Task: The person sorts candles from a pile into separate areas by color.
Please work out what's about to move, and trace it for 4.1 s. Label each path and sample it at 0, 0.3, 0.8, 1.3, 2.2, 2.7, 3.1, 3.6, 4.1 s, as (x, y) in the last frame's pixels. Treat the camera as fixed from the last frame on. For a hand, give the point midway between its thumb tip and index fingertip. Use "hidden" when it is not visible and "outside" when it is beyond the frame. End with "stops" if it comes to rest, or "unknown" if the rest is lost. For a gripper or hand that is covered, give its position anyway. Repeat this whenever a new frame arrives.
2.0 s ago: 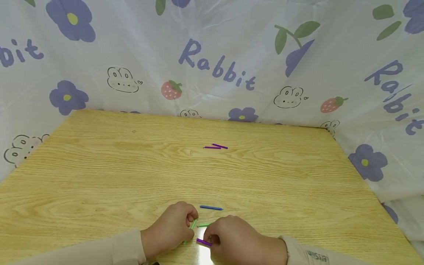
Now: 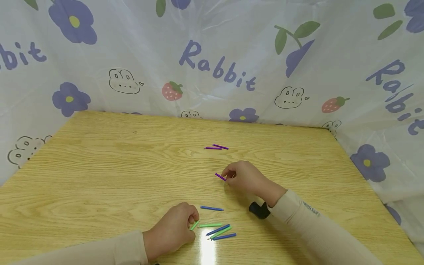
purple candle: (222, 178) (222, 173) (221, 164) (220, 157) (218, 152) stops
right hand: (220, 178) (219, 173) (217, 164) (216, 158) (214, 152) stops

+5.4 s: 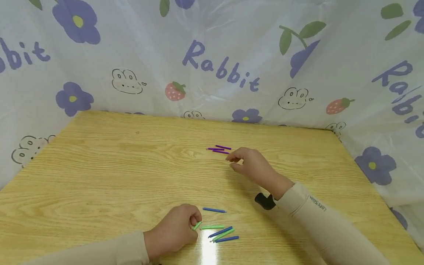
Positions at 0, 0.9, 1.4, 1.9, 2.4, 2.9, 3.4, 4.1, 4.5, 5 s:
green candle: (195, 227) (195, 227) (195, 227) (195, 226) (195, 226) (193, 221) (180, 189) (167, 167) (165, 165) (165, 163)
left hand: (191, 228) (190, 228) (190, 228) (190, 228) (190, 228) (190, 220) (177, 186) (166, 163) (164, 159) (164, 157)
right hand: (223, 162) (216, 197) (214, 209) (210, 217) (210, 223) stops

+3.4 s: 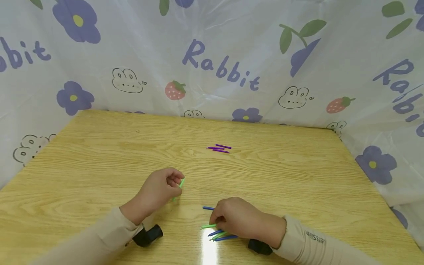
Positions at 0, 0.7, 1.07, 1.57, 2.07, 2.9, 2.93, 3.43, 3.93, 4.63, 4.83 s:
green candle: (180, 188) (167, 166) (165, 164) (166, 162) stops
left hand: (177, 184) (166, 162) (164, 158) stops

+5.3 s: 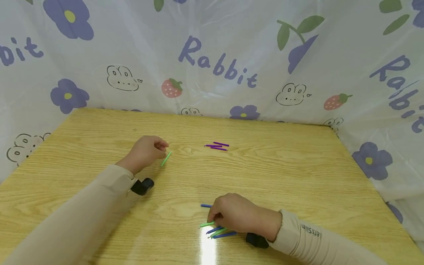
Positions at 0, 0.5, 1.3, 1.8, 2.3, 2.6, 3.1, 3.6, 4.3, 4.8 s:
left hand: (163, 150) (169, 159) (188, 190) (200, 221) (205, 237) (205, 236) (207, 233) stops

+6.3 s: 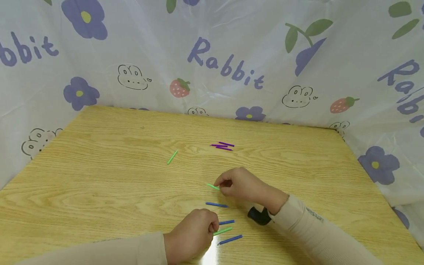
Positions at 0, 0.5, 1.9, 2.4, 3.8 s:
green candle: (216, 188) (213, 175) (198, 160) (193, 155) (191, 155)
right hand: (213, 187) (209, 175) (195, 160) (189, 156) (188, 157)

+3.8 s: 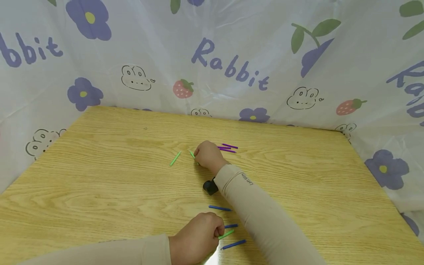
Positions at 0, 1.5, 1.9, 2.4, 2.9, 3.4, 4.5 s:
right hand: (191, 159) (202, 158) (206, 165) (211, 170) (216, 182) (219, 193) (228, 214)

